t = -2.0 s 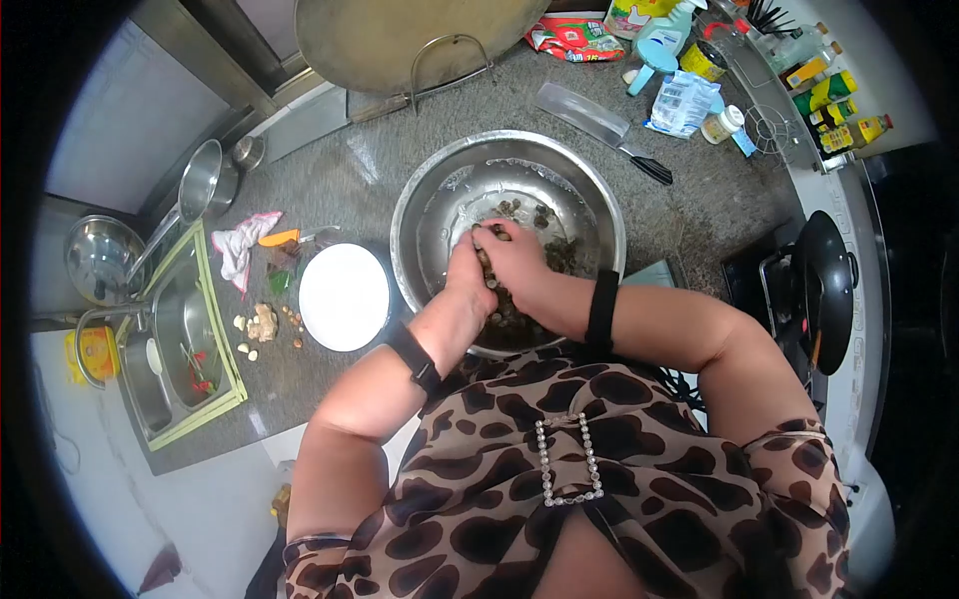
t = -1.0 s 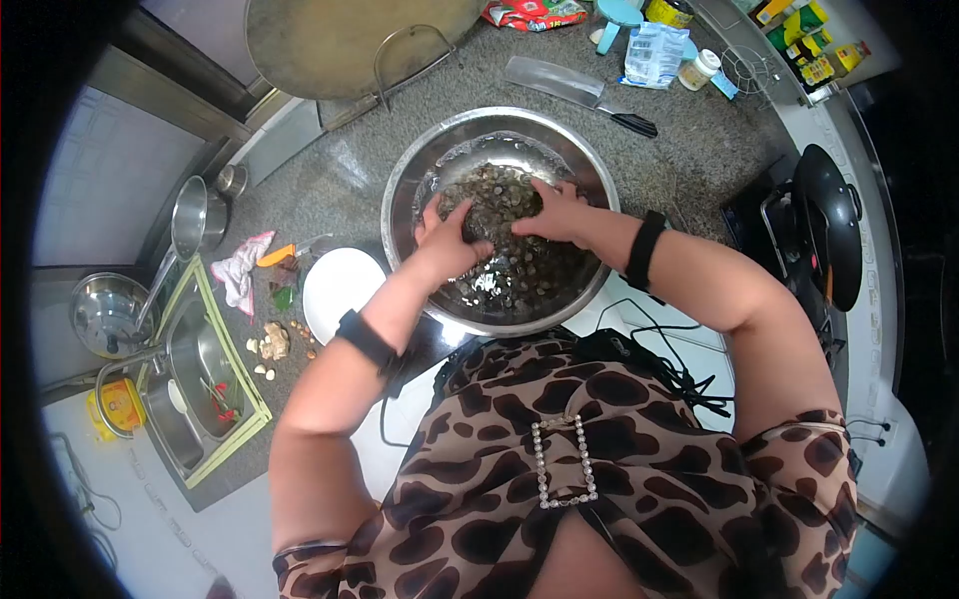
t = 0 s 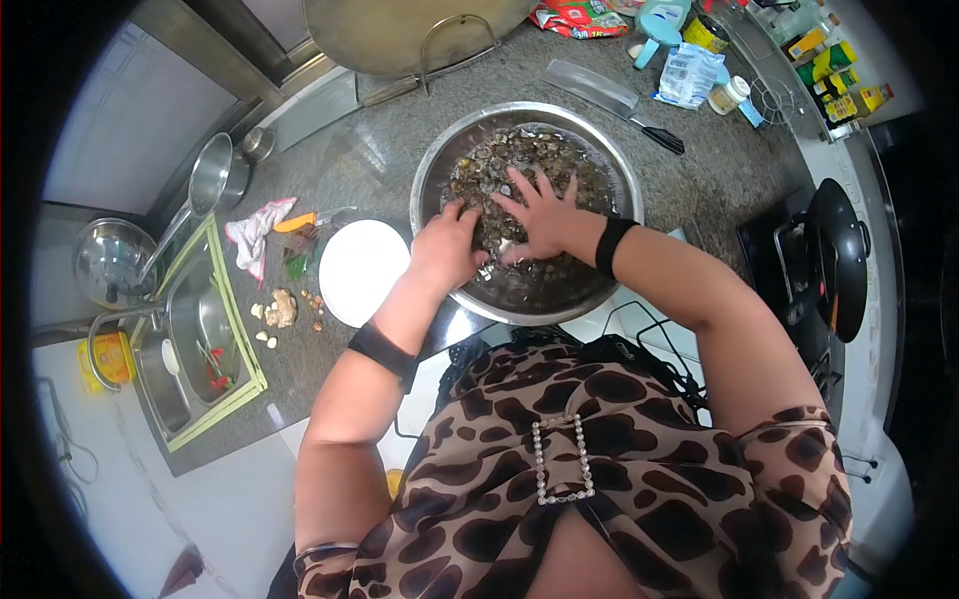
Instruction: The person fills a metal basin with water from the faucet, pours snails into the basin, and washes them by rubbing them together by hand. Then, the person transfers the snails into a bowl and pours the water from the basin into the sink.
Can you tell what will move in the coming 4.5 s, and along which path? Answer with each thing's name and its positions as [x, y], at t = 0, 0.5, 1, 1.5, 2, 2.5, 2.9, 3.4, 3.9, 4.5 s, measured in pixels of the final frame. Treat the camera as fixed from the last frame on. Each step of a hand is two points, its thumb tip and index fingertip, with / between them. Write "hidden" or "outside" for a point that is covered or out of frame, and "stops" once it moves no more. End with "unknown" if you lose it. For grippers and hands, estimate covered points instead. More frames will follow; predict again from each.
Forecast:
bunch of small brown snails: [512, 207] [515, 216] [520, 219] [530, 245] [535, 249] [515, 179] [515, 185] [521, 209] [527, 216] [385, 256]
left hand: [478, 253]/[476, 206] [477, 214]/[461, 177] [502, 175]/[497, 152] [525, 221]/[514, 201] [517, 203]/[519, 199] [484, 164]/[498, 160] [479, 166]/[503, 157] [490, 180]/[507, 162] [502, 195]/[511, 179] [352, 248]/[370, 231]
right hand: [511, 266]/[492, 198] [532, 249]/[506, 203] [508, 181]/[505, 152] [524, 223]/[520, 199] [517, 198]/[517, 198] [507, 167]/[511, 159] [506, 179]/[519, 153] [529, 193]/[530, 172] [528, 208]/[533, 186] [376, 249]/[377, 230]

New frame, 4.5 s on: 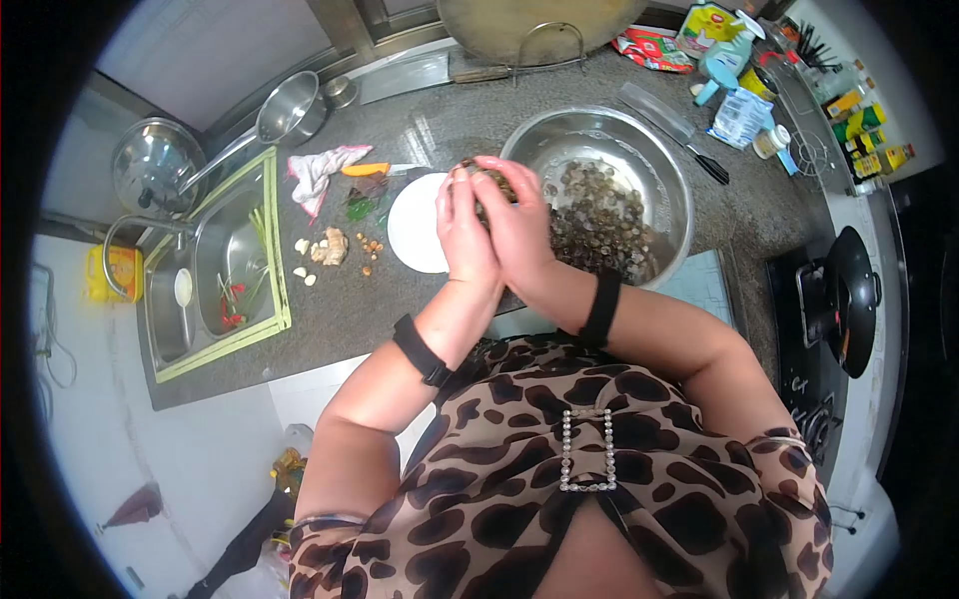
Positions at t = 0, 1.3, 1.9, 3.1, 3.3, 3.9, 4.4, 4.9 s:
bunch of small brown snails: [487, 192] [594, 233] [597, 237] [601, 175] [608, 172] [546, 172] [433, 207] [458, 221]
left hand: [460, 175]/[476, 167] [587, 182]/[578, 161] [583, 219]/[585, 204] [590, 155]/[593, 158] [595, 151]/[599, 152] [533, 162]/[540, 162] [417, 202]/[419, 198] [449, 213]/[450, 183]
right hand: [483, 182]/[485, 168] [598, 181]/[599, 157] [601, 217]/[591, 202] [605, 162]/[603, 162] [612, 159]/[612, 156] [553, 166]/[548, 160] [436, 203]/[438, 185] [483, 213]/[470, 189]

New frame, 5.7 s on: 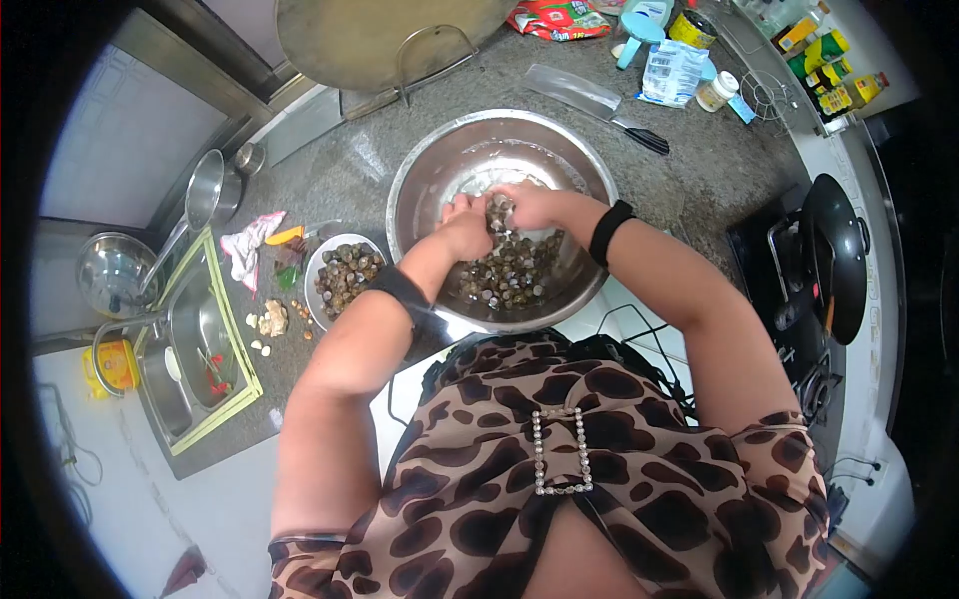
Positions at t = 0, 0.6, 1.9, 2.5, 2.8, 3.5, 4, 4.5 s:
bunch of small brown snails: [502, 247] [506, 266] [462, 241] [375, 266] [328, 291] [317, 290] [326, 287] [322, 284]
left hand: [492, 242]/[486, 193] [505, 308]/[494, 237] [453, 214]/[476, 202] [350, 251]/[365, 236] [301, 284]/[303, 269] [282, 291]/[283, 278] stops
right hand: [513, 225]/[490, 194] [519, 308]/[509, 238] [445, 250]/[438, 225] [359, 248]/[341, 250] [310, 269]/[296, 279] [305, 290]/[296, 290] [321, 291]/[317, 287] [303, 254]/[307, 258]

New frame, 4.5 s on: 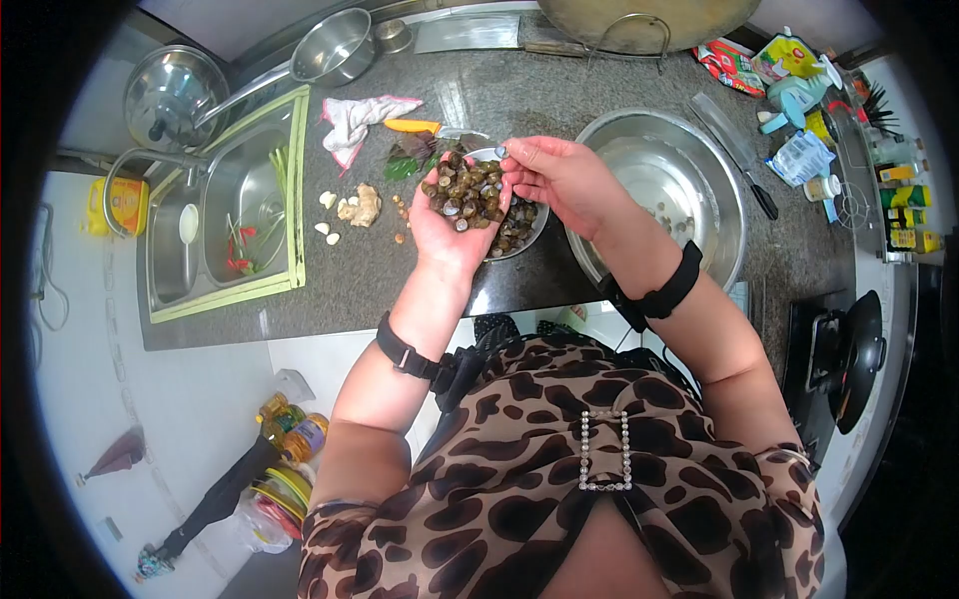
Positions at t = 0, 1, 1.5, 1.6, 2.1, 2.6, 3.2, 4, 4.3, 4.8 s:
bunch of small brown snails: [465, 190] [503, 198] [489, 185] [489, 185] [489, 185] [489, 185] [489, 185] [635, 244] [640, 261] [637, 240]
small pale snail shell: [501, 151] [534, 150] [504, 207] [488, 243] hidden hidden hidden hidden hidden hidden
left hand: [435, 172]/[452, 156] [520, 199]/[517, 179] [507, 220]/[501, 194] [491, 258]/[481, 235] [413, 509]/[405, 505] [413, 503]/[407, 499] [624, 299]/[619, 262] [635, 272]/[646, 203] [621, 284]/[640, 222] [649, 257]/[648, 235]
right hand: [513, 145]/[502, 152] [544, 145]/[537, 146] [517, 198]/[504, 203] [496, 234]/[484, 241] [469, 318]/[458, 318] [613, 168]/[598, 164] [690, 232]/[687, 211] [667, 280]/[666, 207] [675, 294]/[671, 225] [641, 268]/[652, 228]

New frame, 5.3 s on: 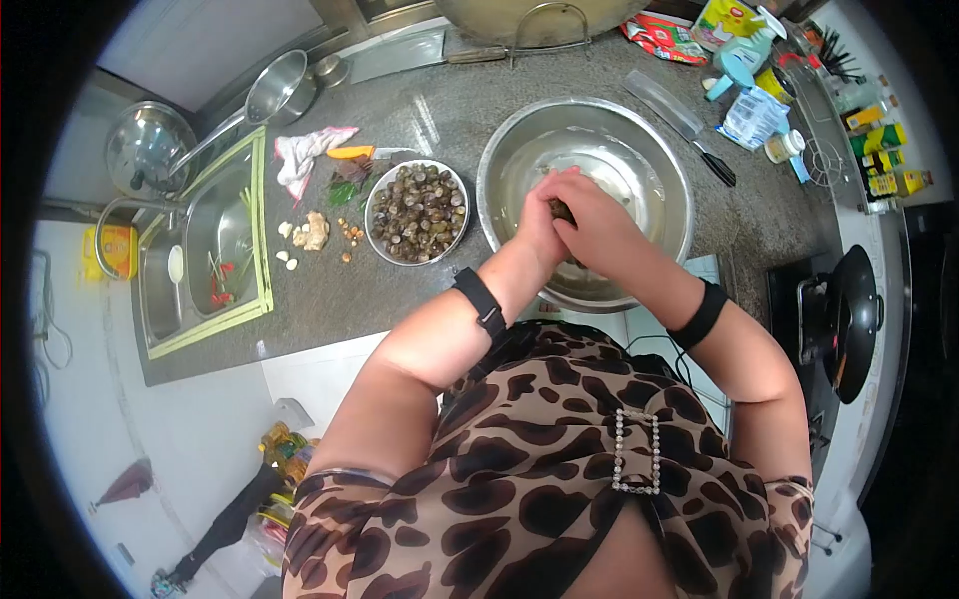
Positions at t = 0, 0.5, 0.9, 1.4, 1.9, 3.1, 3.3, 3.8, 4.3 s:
bunch of small brown snails: [560, 211] [548, 198] [539, 201] [539, 202] [547, 202] [489, 182] stops
left hand: [553, 172]/[578, 170] [529, 174]/[542, 170] [520, 178]/[533, 173] [529, 178]/[542, 173] [539, 176]/[557, 170] [491, 160]/[509, 152] [490, 161]/[507, 151] unknown
right hand: [564, 218]/[552, 188] [608, 244]/[604, 181] [583, 268]/[567, 226] [610, 230]/[599, 220] [582, 192]/[567, 172] [627, 241]/[610, 194] [619, 268]/[597, 201] [604, 248]/[593, 207] [596, 231]/[573, 216]

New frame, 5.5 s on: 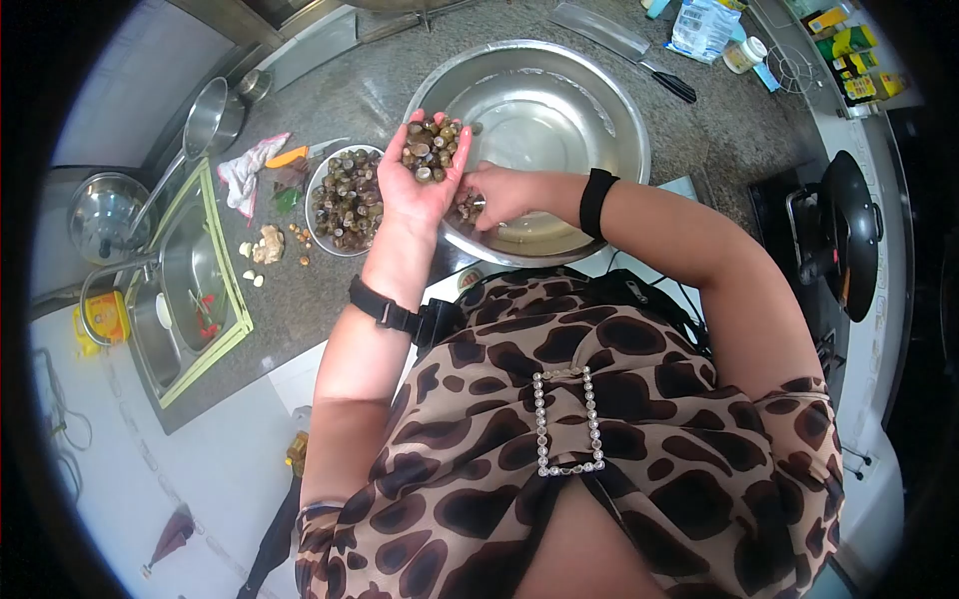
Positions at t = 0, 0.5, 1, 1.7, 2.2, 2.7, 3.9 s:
bunch of small brown snails: [430, 150] [430, 149] [432, 146] [452, 160] [440, 160] [284, 215] [354, 196]
left hand: [405, 128]/[421, 114] [406, 127]/[421, 114] [409, 127]/[423, 113] [434, 126]/[455, 116] [412, 131]/[432, 117] [258, 205]/[264, 187] [359, 190]/[342, 162]
right hand: [481, 226]/[462, 198] [466, 228]/[456, 211] [465, 231]/[452, 216] [467, 148]/[443, 139] [445, 148]/[417, 142] [338, 168]/[327, 147] [475, 151]/[459, 130]

